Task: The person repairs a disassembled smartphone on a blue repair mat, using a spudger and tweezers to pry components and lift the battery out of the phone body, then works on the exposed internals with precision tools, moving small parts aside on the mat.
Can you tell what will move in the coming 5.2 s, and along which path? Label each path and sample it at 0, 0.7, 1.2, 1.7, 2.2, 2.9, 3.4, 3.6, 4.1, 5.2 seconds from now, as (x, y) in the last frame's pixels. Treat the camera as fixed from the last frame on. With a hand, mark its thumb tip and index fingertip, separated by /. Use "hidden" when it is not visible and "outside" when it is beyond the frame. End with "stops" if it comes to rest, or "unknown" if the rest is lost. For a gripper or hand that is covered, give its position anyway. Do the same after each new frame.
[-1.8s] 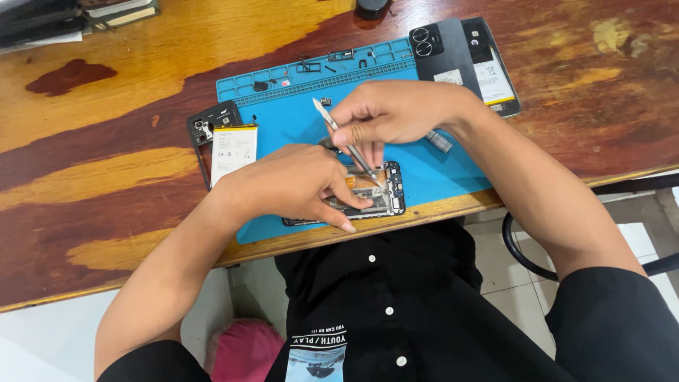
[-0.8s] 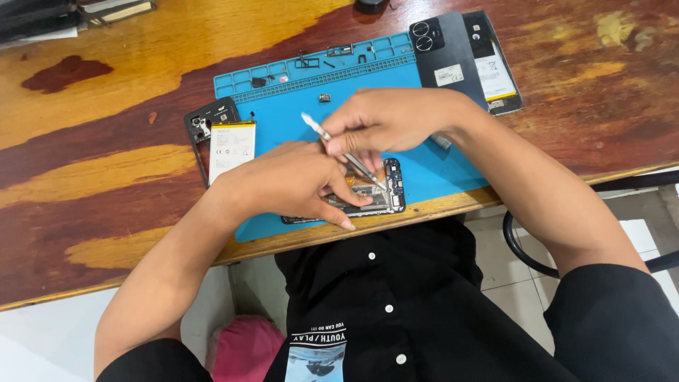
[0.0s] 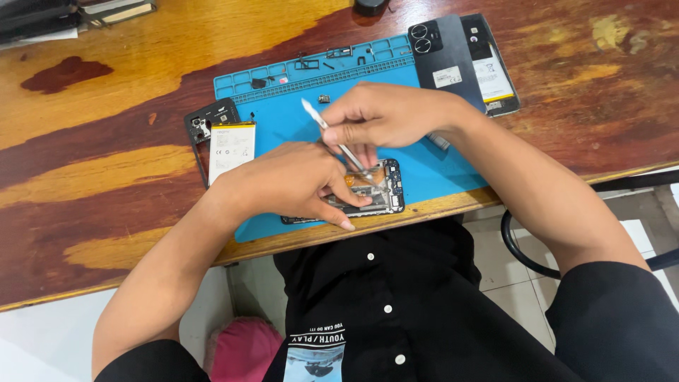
slim metal pry tool: (339, 142) (340, 145) (340, 144) (339, 141) (337, 142) (336, 151) (357, 79) (338, 10) (391, 109) (433, 227)
right hand: (324, 136)/(336, 155) (325, 135)/(334, 156) (324, 132)/(334, 155) (324, 130)/(335, 153) (322, 134)/(333, 153) (322, 149)/(341, 156) (348, 40)/(321, 28) (354, 43)/(329, 36) (347, 142)/(356, 131) (390, 210)/(379, 198)

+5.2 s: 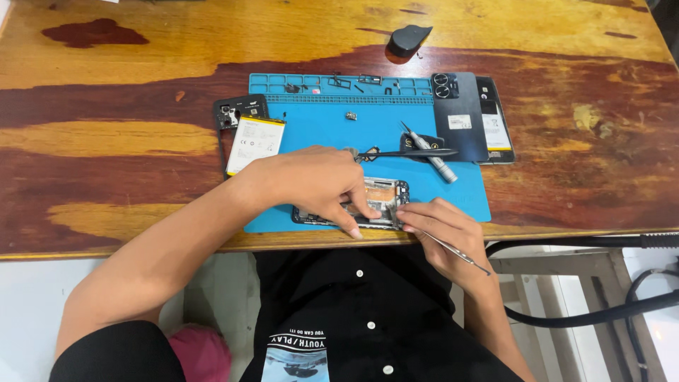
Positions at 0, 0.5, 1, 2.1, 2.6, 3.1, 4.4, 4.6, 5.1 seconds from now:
slim metal pry tool: (443, 245) (439, 248) (443, 247) (466, 228) (442, 240) (439, 241) (443, 236) (442, 236) (439, 232)
clear plastic film tab: (380, 206) (380, 206) (380, 206) (385, 209) (380, 195) (379, 194) (379, 194) (379, 193) (389, 194)
left hand: (354, 241)/(376, 221) (356, 240)/(372, 224) (357, 238)/(367, 224) (376, 224)/(377, 217) (379, 186)/(377, 180) (375, 185)/(371, 182) (375, 184)/(372, 181) (379, 184)/(377, 179) (388, 192)/(375, 193)
right hand: (404, 225)/(400, 210) (405, 225)/(400, 214) (407, 223)/(400, 213) (430, 211)/(425, 207) (405, 221)/(403, 212) (401, 218)/(399, 208) (403, 219)/(399, 211) (404, 218)/(401, 209) (405, 212)/(401, 203)

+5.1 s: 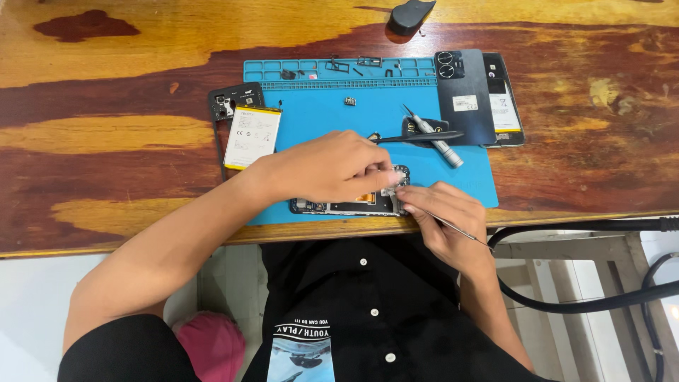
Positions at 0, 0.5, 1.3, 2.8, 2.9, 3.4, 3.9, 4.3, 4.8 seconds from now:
slim metal pry tool: (441, 221) (438, 204) (439, 205) (441, 184) (441, 183) (447, 183) (472, 172) (473, 184) (474, 188)
left hand: (388, 181)/(375, 182) (382, 183)/(378, 176) (385, 182)/(378, 176) (385, 180)/(376, 175) (385, 180)/(375, 175) (383, 181)/(376, 177) (388, 185)/(399, 179) (404, 194)/(395, 188) (389, 187)/(378, 180)
right hand: (406, 200)/(402, 192) (407, 196)/(402, 184) (406, 200)/(401, 191) (412, 186)/(404, 185) (412, 186)/(402, 186) (417, 186)/(408, 186) (435, 176)/(425, 178) (441, 182)/(430, 177) (430, 188)/(424, 185)

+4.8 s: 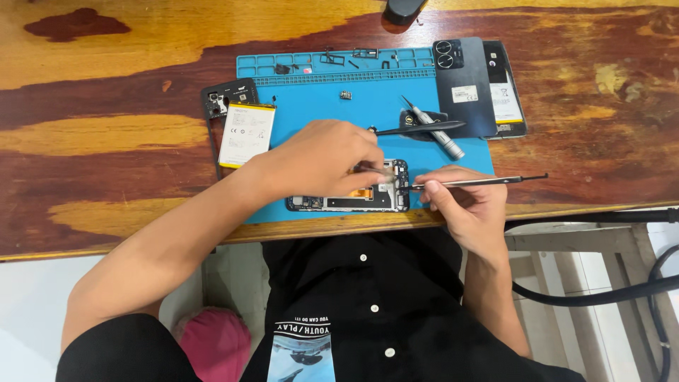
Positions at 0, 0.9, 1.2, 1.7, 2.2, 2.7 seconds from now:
slim metal pry tool: (473, 183) (436, 187) (436, 188) (439, 188) (443, 186) (463, 179)
left hand: (385, 183)/(374, 177) (375, 173)/(368, 168) stops
right hand: (428, 183)/(422, 180) (405, 185)/(401, 174) (404, 187)/(401, 176) (407, 188)/(402, 179) (410, 183)/(405, 176) (421, 180)/(417, 175)

